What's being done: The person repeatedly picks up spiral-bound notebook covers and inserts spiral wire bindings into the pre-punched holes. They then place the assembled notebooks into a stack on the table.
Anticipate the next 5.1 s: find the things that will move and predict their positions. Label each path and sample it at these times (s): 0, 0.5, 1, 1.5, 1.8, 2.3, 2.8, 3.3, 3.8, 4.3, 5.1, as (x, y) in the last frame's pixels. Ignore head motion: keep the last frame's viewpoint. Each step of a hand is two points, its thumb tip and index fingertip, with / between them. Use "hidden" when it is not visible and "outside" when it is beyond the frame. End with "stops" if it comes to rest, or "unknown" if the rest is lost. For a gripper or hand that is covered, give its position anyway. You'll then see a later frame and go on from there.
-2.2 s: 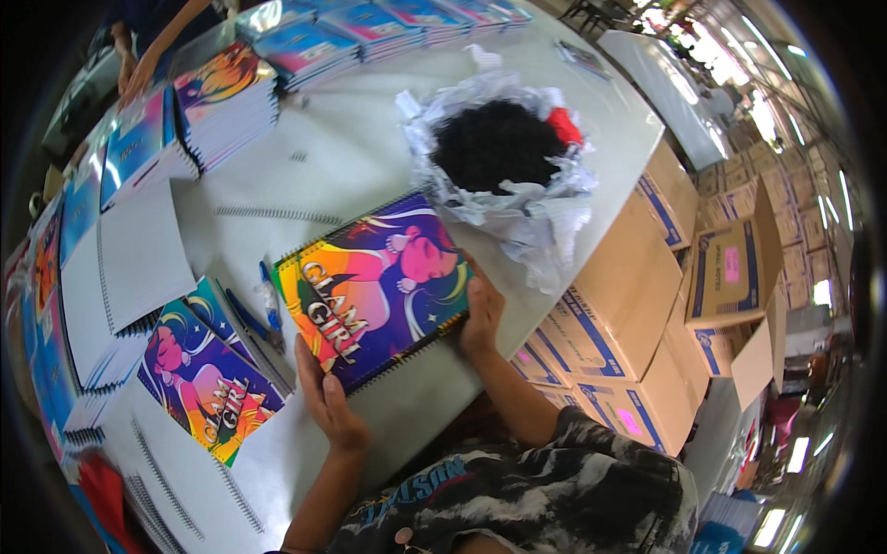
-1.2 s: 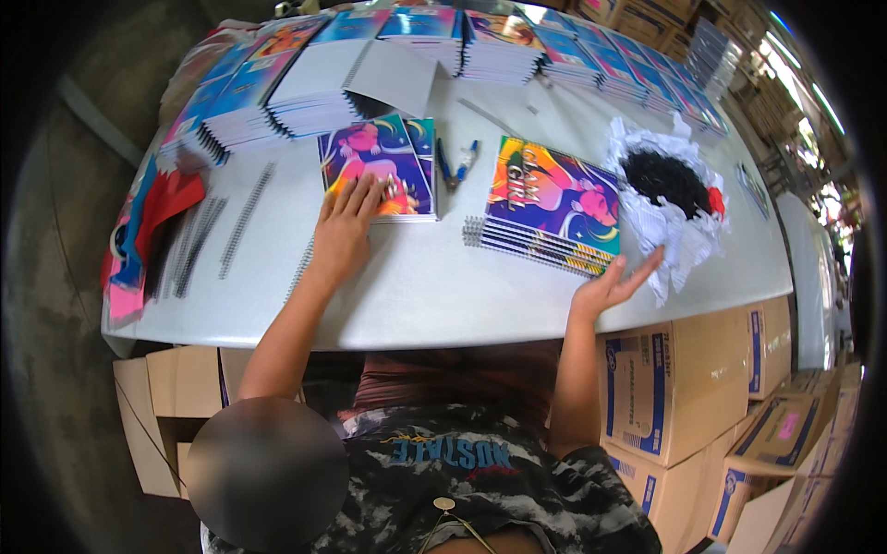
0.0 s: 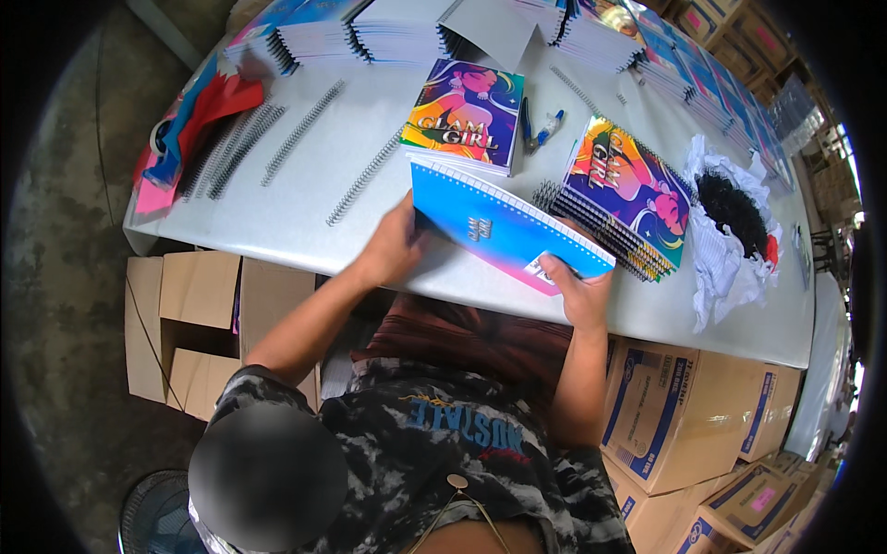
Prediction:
Glam Girl notebook: (502, 226) (502, 227) (502, 222) (498, 225) (481, 234) (458, 257) (469, 259) (452, 260) (453, 234) (464, 217) (481, 281)
black spiral wire coil: (366, 176) (344, 174) (353, 180) (370, 155) (379, 159) (363, 181) (390, 192) (385, 183) (431, 194) (464, 198) (551, 239)
left hand: (421, 222)/(434, 194) (379, 132)/(390, 135) (412, 135)/(405, 175) (411, 165)/(412, 143) (437, 231)/(421, 134) (400, 252)/(359, 142) (434, 316)/(438, 238) (463, 317)/(461, 221) (473, 314)/(483, 225) (486, 355)/(495, 271) (487, 218)/(499, 202)
right hand: (543, 259)/(549, 230) (549, 253)/(552, 224) (548, 251)/(547, 225) (541, 254)/(539, 226) (530, 260)/(521, 232) (497, 280)/(495, 254) (486, 285)/(486, 255) (483, 278)/(472, 247) (476, 276)/(471, 231) (479, 279)/(498, 223) (498, 238)/(511, 219)

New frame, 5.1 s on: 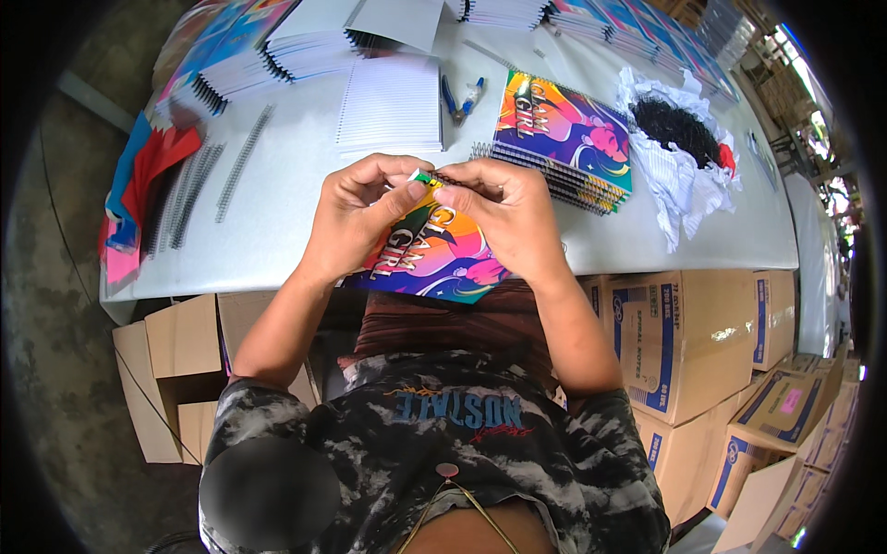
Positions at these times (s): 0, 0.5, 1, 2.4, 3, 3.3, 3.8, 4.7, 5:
Glam Girl notebook: (430, 249) (505, 146) (559, 124) stops
Glam Girl notebook: (391, 105) (391, 105) (391, 105) (391, 105) (391, 105) (391, 105) (388, 98) (441, 187) (439, 191)
Glam Girl cover sheet: hidden (535, 19) (535, 19) outside (387, 83) (389, 96) (390, 88) hidden hidden
black spiral wire coil: (478, 187) (562, 205) (551, 161) hidden hidden hidden hidden hidden hidden
left hand: (418, 189)/(426, 171) (399, 114)/(355, 71) (486, 118)/(468, 111) (417, 158)/(422, 110) (368, 142)/(386, 105) (337, 90)/(347, 83) (354, 86)/(352, 84) (379, 203)/(372, 170) (380, 216)/(375, 188)
right hand: (434, 205)/(443, 184) (601, 141)/(623, 125) (614, 174)/(634, 171) outside (407, 127)/(401, 102) (402, 157)/(401, 115) (401, 140)/(399, 114) (480, 215)/(480, 197) (477, 212)/(483, 190)

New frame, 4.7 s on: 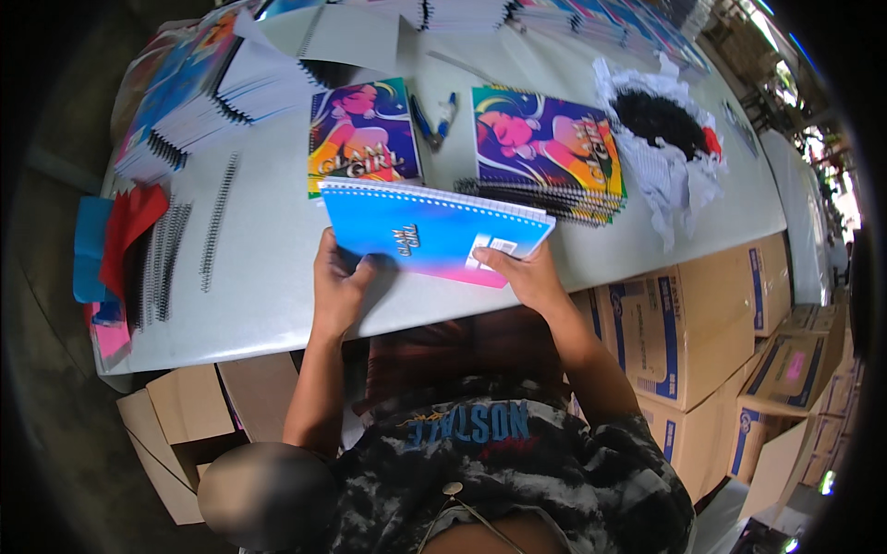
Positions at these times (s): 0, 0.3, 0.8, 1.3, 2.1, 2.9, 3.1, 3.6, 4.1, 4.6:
Glam Girl notebook: (432, 233) (428, 236) (431, 250) (436, 234) (436, 237) (439, 231) (438, 234) (436, 245) (420, 269) (415, 298)
black spiral wire coil: (218, 222) (218, 222) (215, 221) (213, 214) (274, 249) (271, 248) (269, 247) (274, 229) (276, 222) (304, 259)
left hand: (367, 252)/(354, 217) (370, 263)/(359, 235) (243, 202)/(232, 193) (229, 183)/(232, 174) (315, 160)/(318, 215) (307, 179)/(319, 210) (316, 186)/(322, 212) (341, 218)/(325, 154) (378, 303)/(321, 230) (401, 315)/(365, 270)
right hand: (477, 254)/(474, 234) (473, 253)/(477, 227) (482, 258)/(473, 234) (492, 244)/(484, 215) (491, 249)/(480, 227) (493, 243)/(486, 217) (493, 246)/(484, 222) (490, 255)/(476, 231) (477, 281)/(463, 257) (460, 309)/(446, 282)

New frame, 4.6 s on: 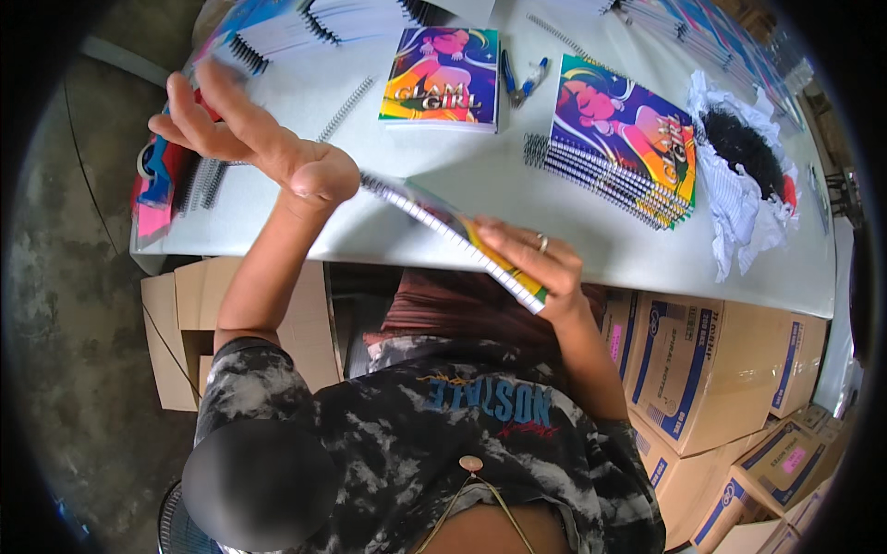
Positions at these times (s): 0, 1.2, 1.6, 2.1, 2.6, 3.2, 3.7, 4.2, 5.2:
Glam Girl notebook: (450, 233) (457, 231) (450, 175) (408, 163) (462, 256) (482, 210) (639, 121) stops
black spiral wire coil: (353, 173) (387, 169) (407, 134) (410, 160) (532, 212) (550, 174) (614, 160) (608, 165) hidden
left hand: (437, 254)/(410, 196) (460, 255)/(415, 124) (476, 323)/(492, 224) (496, 313)/(485, 196) (362, 194)/(371, 169) (458, 151)/(462, 126) (568, 94)/(557, 75) (510, 115)/(487, 58) (486, 133)/(492, 78)
right hand: (494, 257)/(486, 225) (485, 243)/(475, 205) (485, 240)/(480, 200) (465, 243)/(460, 193) (422, 216)/(434, 171) (502, 163)/(517, 142) (699, 172)/(696, 158) (689, 196)/(702, 187) unknown

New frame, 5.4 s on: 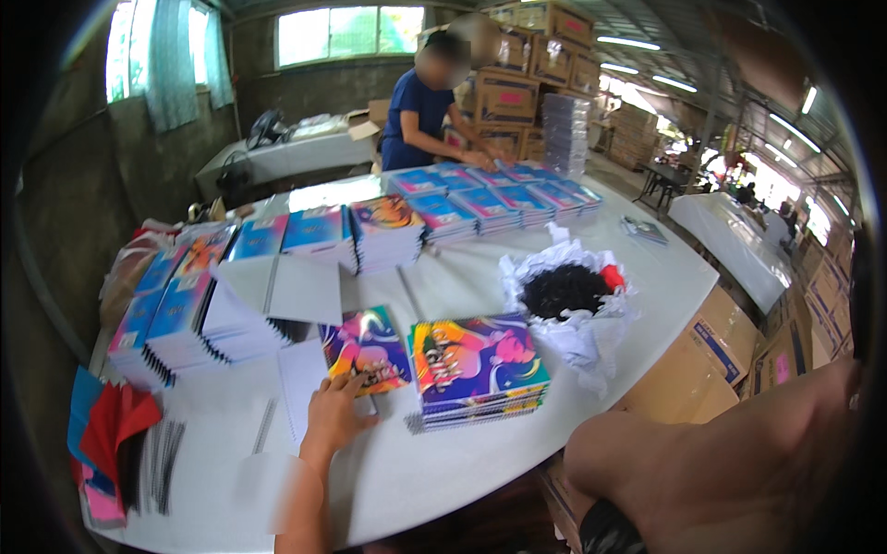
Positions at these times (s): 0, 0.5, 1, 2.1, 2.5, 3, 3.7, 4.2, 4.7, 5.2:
Glam Girl notebook: (312, 381) (312, 381) (312, 381) (312, 381) (315, 372) (362, 445) (359, 463) (387, 466) (382, 474) (398, 471)
Glam Girl cover sheet: (366, 352) (366, 352) (366, 352) (375, 355) (342, 346) (376, 436) hidden hidden hidden hidden
left hand: (374, 422)/(363, 376) (378, 421)/(366, 376) (380, 422)/(369, 377) (365, 406)/(362, 375) (329, 380)/(327, 367) (381, 520)/(374, 500) (319, 489)/(290, 456) (343, 488)/(300, 460) (346, 495)/(305, 468) (357, 491)/(335, 472)

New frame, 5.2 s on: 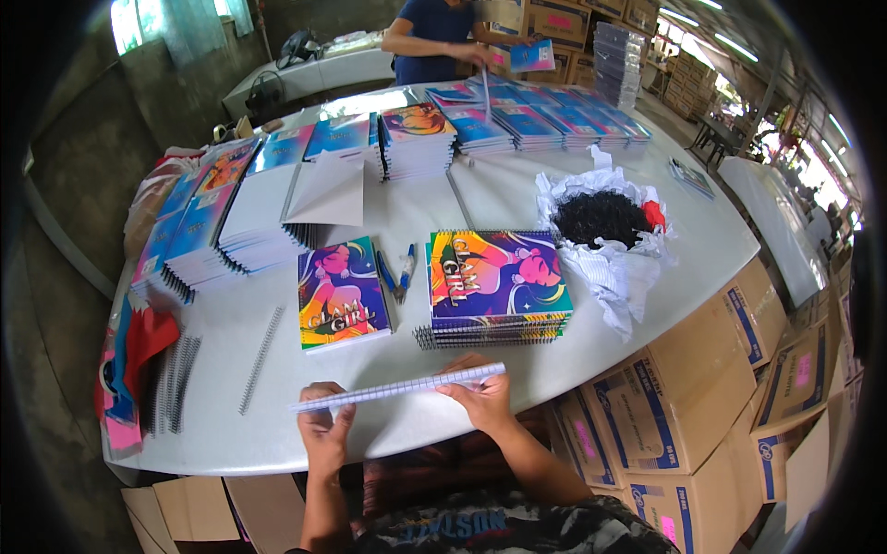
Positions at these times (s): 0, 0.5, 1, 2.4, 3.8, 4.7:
Glam Girl notebook: (399, 389) (396, 376) (401, 362) (380, 409) (379, 419) (353, 389)
black spiral wire coil: (259, 360) (259, 360) (276, 390) (276, 379) (325, 404) (341, 376)
left hand: (355, 407)/(334, 387) (304, 370)/(300, 353) (291, 348)/(303, 360) (346, 416)/(274, 358) (430, 473)/(402, 418) (422, 477)/(353, 398)
right hand: (437, 387)/(442, 372) (440, 393)/(434, 363) (444, 359)/(436, 338) (424, 411)/(409, 394) (407, 426)/(394, 404) (381, 474)/(355, 400)

